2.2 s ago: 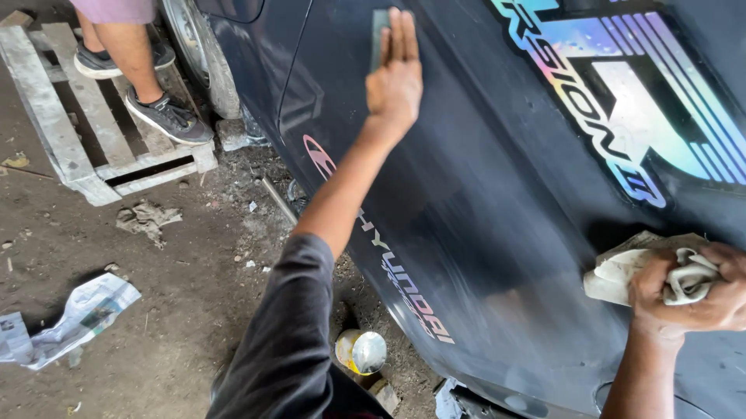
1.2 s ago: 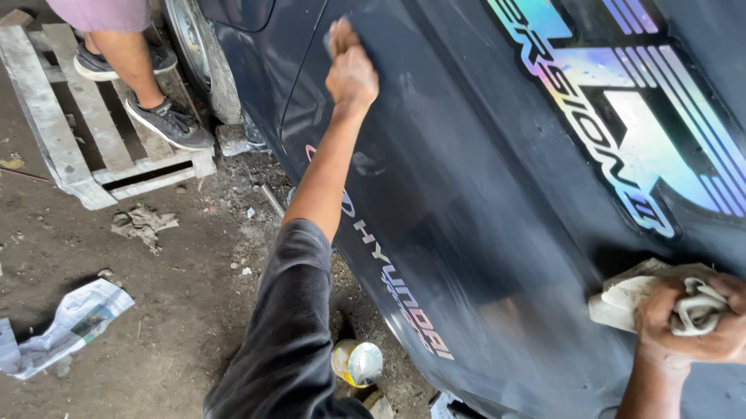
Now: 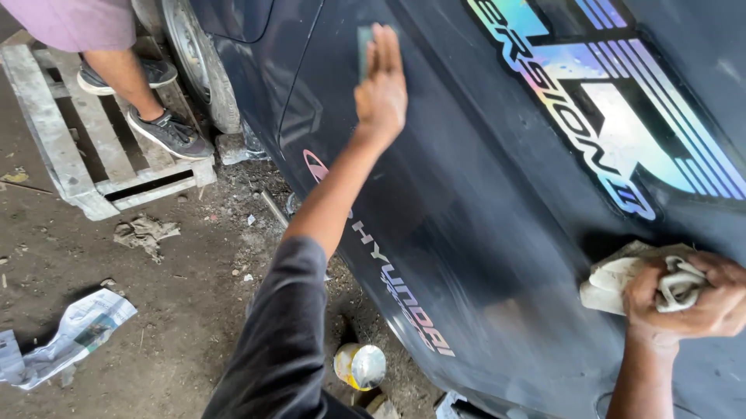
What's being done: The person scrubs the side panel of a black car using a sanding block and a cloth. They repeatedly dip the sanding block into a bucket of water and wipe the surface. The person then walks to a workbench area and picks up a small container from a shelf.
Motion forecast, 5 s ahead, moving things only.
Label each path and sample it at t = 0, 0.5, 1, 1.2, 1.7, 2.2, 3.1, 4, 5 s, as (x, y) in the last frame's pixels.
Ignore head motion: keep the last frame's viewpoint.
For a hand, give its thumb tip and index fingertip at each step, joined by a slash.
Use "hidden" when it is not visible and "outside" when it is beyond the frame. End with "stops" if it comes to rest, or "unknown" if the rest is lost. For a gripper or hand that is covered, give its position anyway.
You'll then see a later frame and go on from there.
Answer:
dark green-gray sanding block: (369, 55) (385, 64) (334, 16) (367, 58) hidden hidden (385, 94) hidden hidden
crumpled off-white cloth: (645, 277) (643, 275) (640, 277) (642, 276) (647, 280) (650, 281) (456, 214) stops
left hand: (387, 70)/(390, 22) (400, 79)/(399, 37) (365, 29)/outside (385, 75)/(382, 34) (395, 88)/(395, 74) (392, 75)/(391, 78) (397, 119)/(409, 80) (406, 101)/(408, 90) (405, 70)/(406, 76)
right hand: (673, 269)/(688, 273) (673, 271)/(686, 274) (670, 272)/(682, 273) (673, 273)/(691, 272) (680, 271)/(703, 272) (684, 280)/(707, 276) (457, 199)/(461, 178) stops

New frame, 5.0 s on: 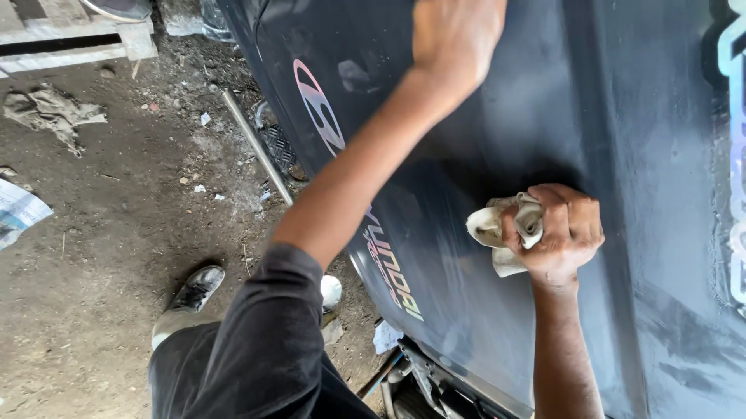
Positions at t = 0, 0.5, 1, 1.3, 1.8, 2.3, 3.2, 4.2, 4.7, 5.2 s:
dark green-gray sanding block: hidden hidden hidden (443, 7) hidden hidden (474, 56) (652, 319) (678, 329) (683, 329)
crumpled off-white cloth: (507, 230) (505, 224) (507, 227) (506, 230) (506, 226) (510, 234) (508, 229) (416, 169) outside hidden
right hand: (510, 202)/(534, 190) (507, 200)/(532, 187) (510, 200)/(536, 186) (508, 201)/(535, 190) (509, 204)/(533, 191) (512, 204)/(536, 193) (512, 200)/(542, 184) (633, 305)/(654, 306) (656, 310)/(689, 314) (663, 312)/(687, 315)

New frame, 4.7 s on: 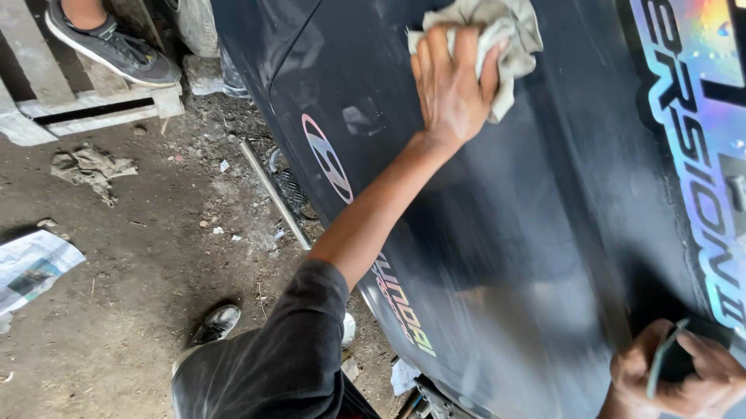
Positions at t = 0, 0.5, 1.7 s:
dark green-gray sanding block: (674, 356) (680, 355) outside
right hand: (649, 337)/(684, 340) (657, 339)/(683, 341) outside

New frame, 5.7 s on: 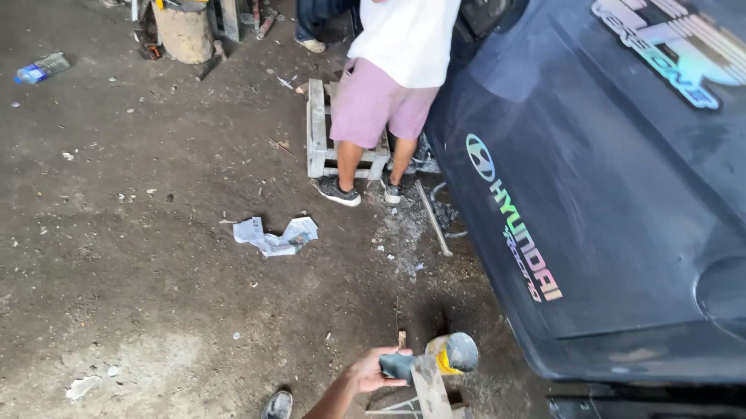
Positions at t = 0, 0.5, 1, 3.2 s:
dark green-gray sanding block: (396, 367) hidden hidden (369, 326)
left hand: (395, 346)/(411, 353) (261, 382)/(260, 377) (263, 374)/(256, 384) (362, 322)/(358, 318)

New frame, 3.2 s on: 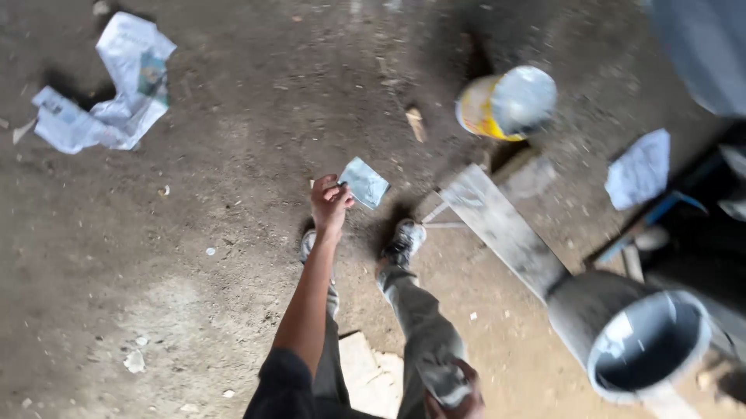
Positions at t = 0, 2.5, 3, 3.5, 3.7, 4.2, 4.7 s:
dark green-gray sanding block: (364, 183) hidden (603, 313) (335, 411) (349, 403) (406, 371) outside
crumpled off-white cloth: (449, 382) hidden hidden outside outside outside outside
left hand: (348, 186)/(339, 181) (590, 297)/(583, 292) (625, 328)/(608, 301) (346, 408)/(339, 388) outside (382, 377)/(391, 326) outside

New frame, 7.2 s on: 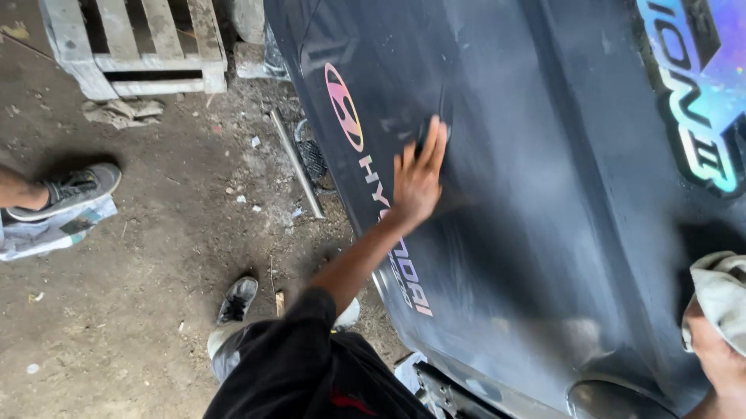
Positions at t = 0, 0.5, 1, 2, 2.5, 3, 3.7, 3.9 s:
dark green-gray sanding block: (431, 136) (429, 92) (434, 147) (433, 36) (436, 119) (431, 36) (426, 68) (433, 37)
crumpled off-white cloth: hidden hidden (663, 232) (627, 190) (646, 189) (641, 195) (639, 196) (647, 197)
left hand: (427, 168)/(443, 129) (425, 126)/(439, 76) (429, 153)/(444, 103) (427, 77)/(448, 16) (426, 143)/(447, 98) (420, 75)/(439, 21) (419, 98)/(439, 46) (423, 77)/(446, 20)

